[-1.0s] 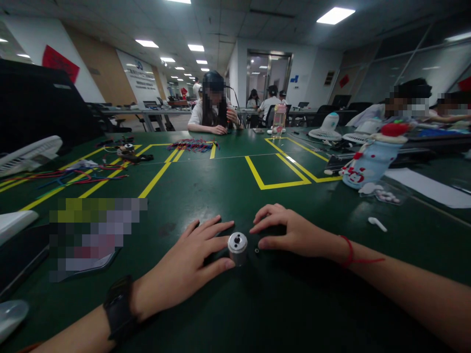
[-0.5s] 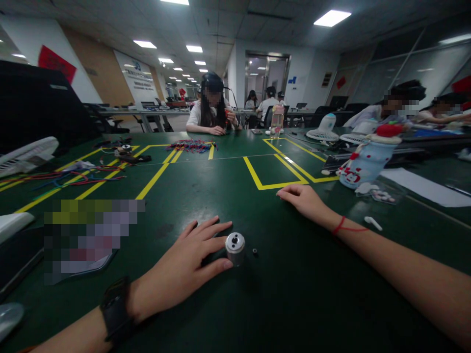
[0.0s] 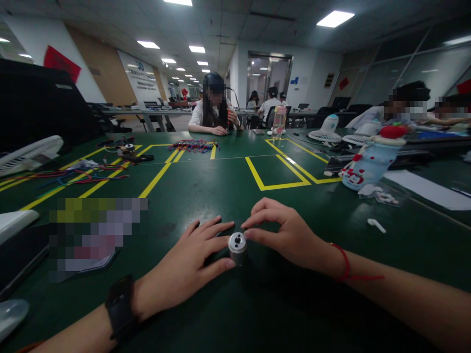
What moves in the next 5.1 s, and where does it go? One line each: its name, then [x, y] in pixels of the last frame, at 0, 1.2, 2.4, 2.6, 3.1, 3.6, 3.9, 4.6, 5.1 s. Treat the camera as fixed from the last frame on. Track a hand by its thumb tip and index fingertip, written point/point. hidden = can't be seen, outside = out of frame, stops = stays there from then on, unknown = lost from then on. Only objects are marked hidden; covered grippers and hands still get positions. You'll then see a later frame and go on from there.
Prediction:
small dark metal nut: [244, 233] [257, 256] [257, 256] [257, 256] [243, 232] [237, 238] [237, 238] [235, 236] [260, 229]
left hand: [231, 262]/[243, 237] [233, 264]/[241, 230] [232, 259]/[241, 237] [232, 263]/[242, 239] [220, 264]/[232, 236] [230, 261]/[240, 236] unknown
right hand: [247, 236]/[243, 230] [259, 212]/[255, 208] [282, 190]/[280, 194] [288, 187]/[285, 192] [242, 240]/[240, 235] [254, 214]/[252, 215] [288, 182]/[284, 190] [241, 235]/[238, 235] [268, 235]/[263, 231]

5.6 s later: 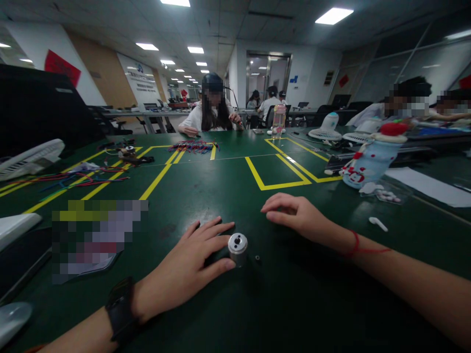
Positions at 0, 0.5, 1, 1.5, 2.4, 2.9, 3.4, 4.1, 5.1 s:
small dark metal nut: [258, 258] [258, 258] [227, 238] [237, 241] [235, 237] [253, 232] [259, 259] [254, 261] [233, 241]
right hand: [269, 217]/[263, 213] [269, 248]/[260, 234] [230, 240]/[227, 236] [265, 197]/[261, 202] [241, 240]/[236, 240] [256, 238]/[255, 235] [267, 263]/[261, 255] [281, 201]/[280, 201] [236, 247]/[232, 241]

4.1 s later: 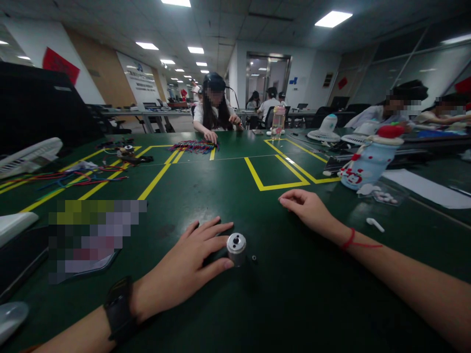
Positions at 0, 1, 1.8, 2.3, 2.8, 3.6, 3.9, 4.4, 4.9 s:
small dark metal nut: [254, 258] [233, 239] [236, 239] [238, 243] [258, 256] [262, 259] [251, 246] [232, 240] [239, 239]
right hand: [281, 199]/[279, 200] [238, 243]/[234, 237] [278, 193]/[275, 195] [244, 251]/[240, 243] [266, 261]/[261, 257] [273, 242]/[270, 231] [252, 253]/[252, 249] [234, 247]/[232, 243] [284, 188]/[281, 194]

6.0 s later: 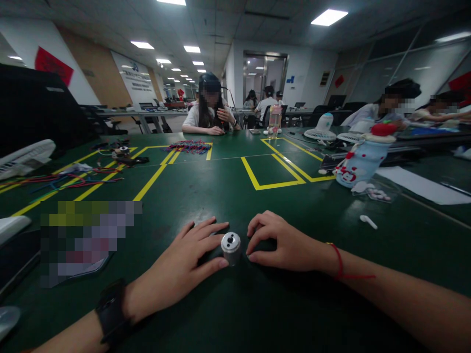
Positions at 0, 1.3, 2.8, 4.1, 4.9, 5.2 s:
small dark metal nut: [248, 256] [219, 236] [225, 226] [216, 243] stops
left hand: [223, 260]/[235, 235] [209, 265]/[222, 237] [212, 266]/[225, 239] [212, 263]/[225, 242] [203, 263]/[215, 243] [204, 264]/[216, 246]
right hand: [252, 262]/[250, 258] [219, 240]/[217, 234] [223, 233]/[220, 230] [249, 245]/[244, 235] [233, 213]/[230, 214] [255, 196]/[253, 200]

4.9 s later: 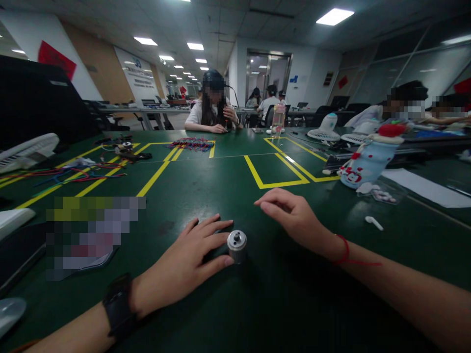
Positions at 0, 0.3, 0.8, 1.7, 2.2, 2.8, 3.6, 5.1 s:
small dark metal nut: [237, 236] [237, 236] [237, 236] [248, 253] [252, 248] [237, 231] [262, 251] [262, 251]
left hand: [229, 258]/[240, 237] [230, 259]/[241, 241] [237, 266]/[245, 232] [226, 267]/[232, 249] [201, 207]/[180, 222] [213, 234]/[180, 242] [243, 289]/[235, 217] [257, 259]/[265, 223]
right hand: [263, 207]/[257, 207] [278, 190]/[274, 196] [267, 209]/[264, 212] [252, 264]/[245, 255] [257, 243]/[252, 232] [244, 234]/[240, 229] [284, 197]/[279, 196] [279, 224]/[270, 218]

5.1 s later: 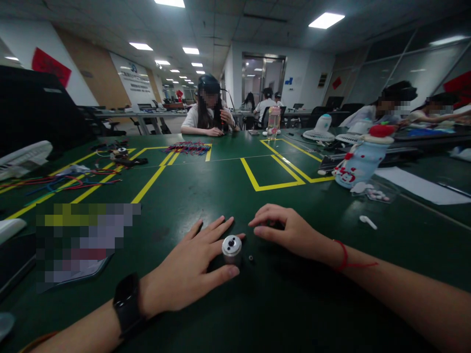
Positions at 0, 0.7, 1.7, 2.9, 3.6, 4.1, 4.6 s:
small dark metal nut: [251, 259] [251, 259] [251, 259] [251, 259] [197, 226] [178, 248] [178, 248]
left hand: [235, 269]/[245, 233] [223, 269]/[235, 233] unknown
right hand: [255, 234]/[249, 228] [247, 249]/[249, 238] [253, 200]/[252, 208] [243, 215]/[240, 216] [186, 229]/[184, 223] [199, 237]/[191, 215] [252, 203]/[252, 206]

